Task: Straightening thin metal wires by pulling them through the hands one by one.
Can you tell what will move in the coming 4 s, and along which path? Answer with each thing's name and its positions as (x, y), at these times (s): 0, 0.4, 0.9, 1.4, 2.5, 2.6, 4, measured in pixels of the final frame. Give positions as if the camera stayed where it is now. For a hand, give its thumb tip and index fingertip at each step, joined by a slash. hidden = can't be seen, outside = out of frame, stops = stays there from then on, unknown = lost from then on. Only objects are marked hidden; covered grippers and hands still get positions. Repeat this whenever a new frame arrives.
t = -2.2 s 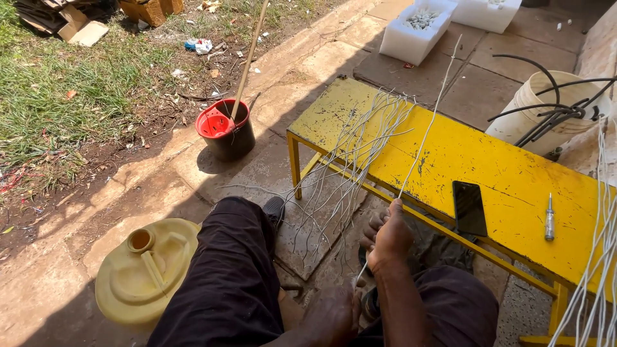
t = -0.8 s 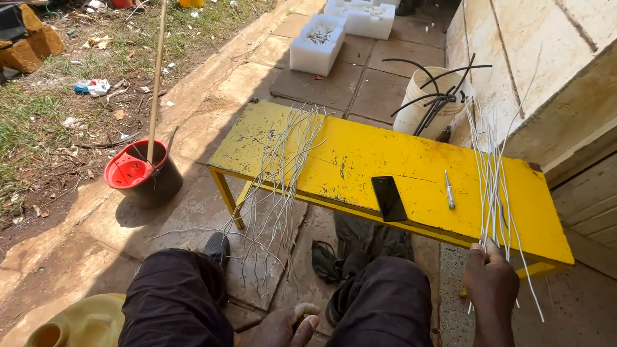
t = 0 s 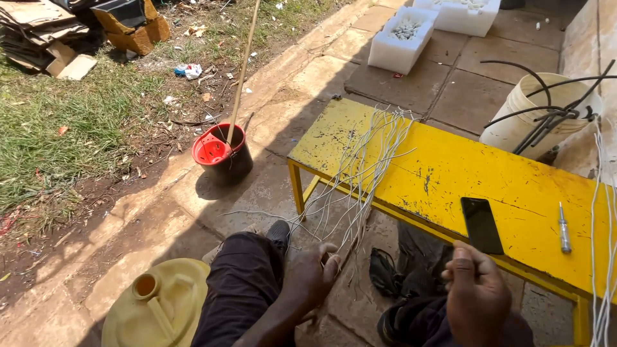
thin white wire: hidden (331, 190) (329, 190) (301, 187) (270, 314) (274, 317) (346, 310)
left hand: (338, 256)/(337, 250) (301, 204)/(306, 198) (323, 199)/(315, 213) (303, 201)/(304, 208) (151, 202)/(180, 209) (156, 207)/(182, 220) (268, 234)/(290, 242)
right hand: (462, 253)/(458, 246) (386, 257)/(381, 261) (386, 258)/(380, 263) (387, 258)/(382, 261) (323, 333)/(338, 341) (329, 331)/(337, 340) (329, 296)/(343, 321)

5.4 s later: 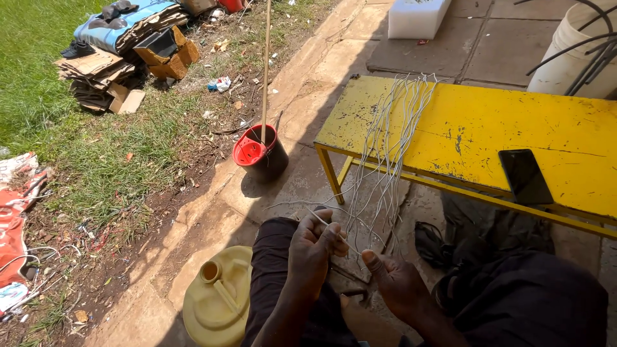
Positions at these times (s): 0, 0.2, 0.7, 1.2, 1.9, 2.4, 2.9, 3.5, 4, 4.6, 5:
thin white wire: (390, 275) (389, 277) (388, 280) (393, 277) (389, 282) (385, 283) (381, 277) (383, 276) (387, 276) (383, 276) (374, 279)
left hand: (334, 225)/(334, 214) (342, 230)/(331, 210) (341, 227)/(334, 208) (311, 223)/(300, 200) (341, 270)/(322, 270) (340, 272)/(320, 271) (301, 231)/(305, 222) (331, 234)/(318, 210) (291, 216)/(318, 238) (252, 212)/(276, 220) (282, 214)/(296, 218)
right hand: (366, 255)/(393, 281) (363, 257)/(376, 284) (361, 258)/(383, 284) (364, 258)/(384, 280) (362, 269)/(362, 288) (357, 272)/(344, 280) (357, 262)/(349, 266) (358, 261)/(352, 265) (361, 262)/(359, 256) (364, 270)/(366, 286) (351, 274)/(367, 294)

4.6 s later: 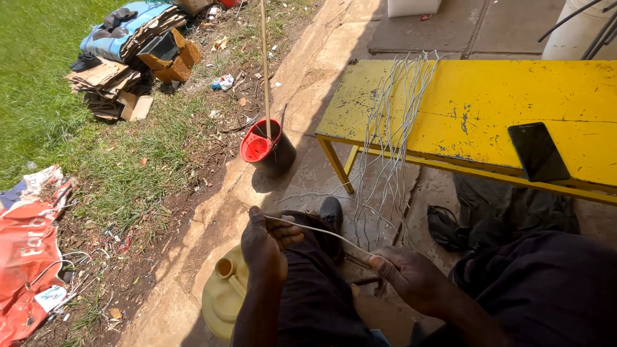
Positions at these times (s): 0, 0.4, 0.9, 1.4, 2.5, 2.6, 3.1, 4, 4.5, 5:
thin white wire: (390, 265) (381, 268) (381, 262) (381, 259) (378, 256) (382, 253) (371, 261) (375, 260) (374, 277) (362, 282)
left hand: (255, 210)/(279, 216) (284, 210)/(299, 213) (324, 225)/(308, 213) (295, 219)/(314, 217) (278, 214)/(302, 220) (288, 216)/(313, 231) (347, 268)/(334, 258) (331, 273)/(334, 259) (318, 299)/(338, 282) (332, 293)/(322, 312)
right hand: (370, 261)/(374, 275) (358, 265)/(375, 284) (358, 258)/(384, 276) (359, 256)/(387, 276) (372, 252)/(384, 263) (374, 248)/(397, 265) (365, 256)/(389, 272) (370, 255)/(379, 271) (371, 270)/(386, 285) (355, 287)/(369, 293)

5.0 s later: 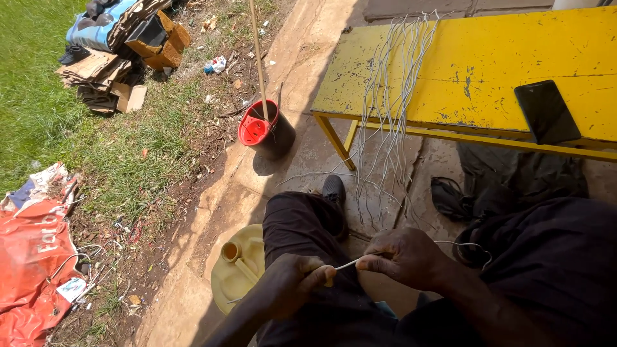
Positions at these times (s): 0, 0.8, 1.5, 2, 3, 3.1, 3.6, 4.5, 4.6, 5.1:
thin white wire: (364, 258) (358, 261) (361, 244) (361, 260) (357, 270) (367, 262) (400, 249) (477, 179) (488, 174) (501, 164)
left hand: (334, 270)/(325, 289) (333, 274)/(324, 285) (320, 270)/(312, 281) (333, 279)/(332, 295) (330, 291)/(339, 278) (327, 291)/(335, 282) (329, 294)/(338, 283) (400, 233)/(398, 244) (404, 227)/(398, 245) (404, 217)/(398, 232)
right hand: (357, 263)/(372, 268) (359, 264)/(373, 265) (377, 250)/(379, 256) (367, 262)/(364, 255) (373, 240)/(399, 251) (418, 207)/(428, 212) (473, 178)/(440, 190) (535, 104)/(525, 128) (547, 101)/(532, 127) (566, 96)/(542, 126)

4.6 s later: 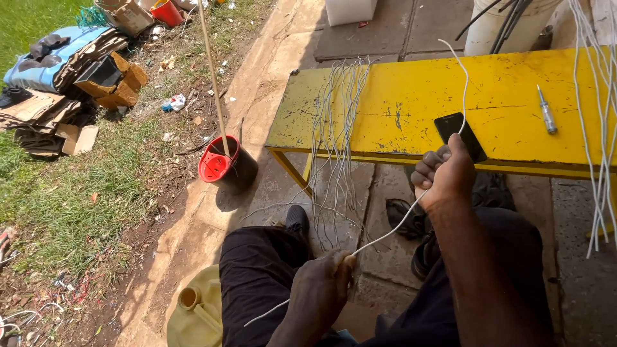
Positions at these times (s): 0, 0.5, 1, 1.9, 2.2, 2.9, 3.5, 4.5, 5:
thin white wire: (416, 201) (425, 192) (411, 205) (402, 201) (411, 190) (439, 172) (462, 153) (377, 132) (386, 128)
left hand: (350, 258)/(348, 275) (351, 248)/(348, 263) (363, 279)/(366, 249) (381, 238)/(362, 247) (388, 225)/(364, 240) (407, 218)/(402, 223) (413, 202)/(400, 225) (374, 158)/(385, 158) (377, 148)/(393, 152)
right hand: (454, 136)/(446, 158) (465, 133)/(451, 158) (423, 138)/(424, 161) (431, 137)/(425, 160) (451, 137)/(438, 158) (479, 129)/(462, 142) (491, 125)/(472, 147) (382, 83)/(371, 97) (391, 75)/(384, 71)

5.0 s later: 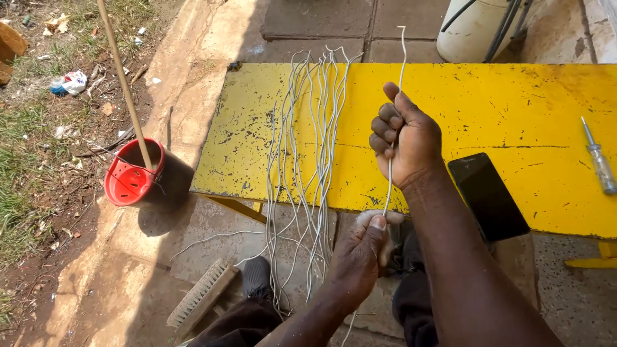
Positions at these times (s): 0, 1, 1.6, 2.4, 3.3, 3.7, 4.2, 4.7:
thin white wire: (390, 183) (387, 170) (366, 173) (381, 170) (392, 171) stops
left hand: (378, 217)/(402, 221) (376, 219)/(392, 221) (363, 212)/(376, 212) (374, 219)/(384, 203) (380, 222)/(393, 200) (388, 232)/(394, 204) (375, 221)/(396, 230) (379, 222)/(396, 229)
right hand: (396, 97)/(383, 88) (406, 91)/(400, 126) (377, 102)/(372, 138) (406, 96)/(388, 131) (403, 94)/(396, 136) (380, 108)/(389, 143) (406, 93)/(400, 133) (409, 89)/(404, 133)

